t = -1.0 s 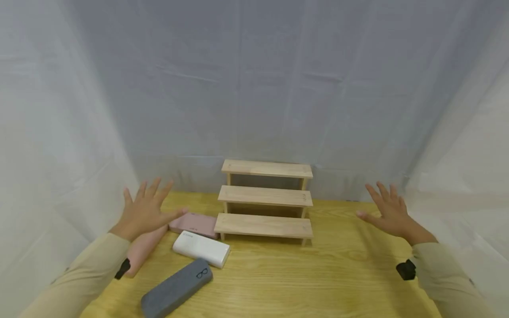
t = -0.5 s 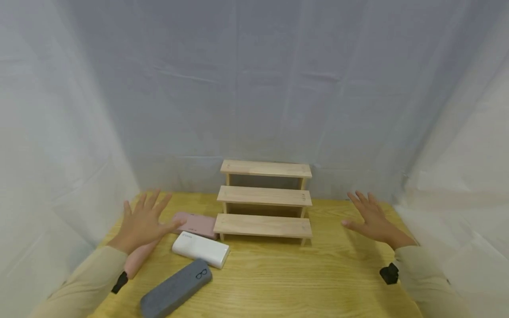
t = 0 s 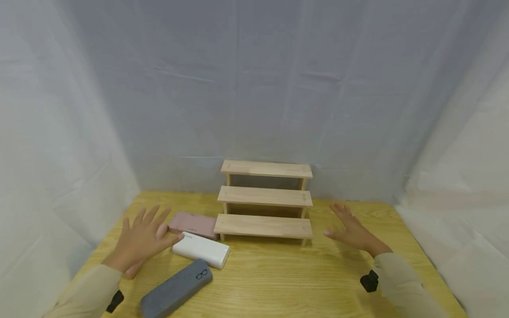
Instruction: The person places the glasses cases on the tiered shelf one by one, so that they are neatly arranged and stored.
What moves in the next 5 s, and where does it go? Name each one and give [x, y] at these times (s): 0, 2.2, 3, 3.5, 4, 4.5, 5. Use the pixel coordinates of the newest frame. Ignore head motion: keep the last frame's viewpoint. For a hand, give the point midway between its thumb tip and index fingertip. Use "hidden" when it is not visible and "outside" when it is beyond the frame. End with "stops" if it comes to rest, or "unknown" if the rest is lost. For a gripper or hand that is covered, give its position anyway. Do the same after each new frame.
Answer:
gray glasses case: [177, 288] hidden [176, 290] [175, 290] [181, 286] [201, 264] [218, 242]
right hand: [319, 215] [298, 224] stops

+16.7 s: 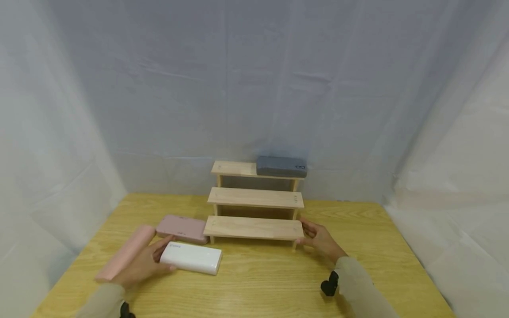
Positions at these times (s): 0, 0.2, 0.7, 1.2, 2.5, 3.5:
white glasses case: [191, 258] [191, 258] [191, 261] [190, 261] [215, 229] hidden
left hand: [171, 246] [170, 248] [169, 254] [167, 256] [189, 226] unknown

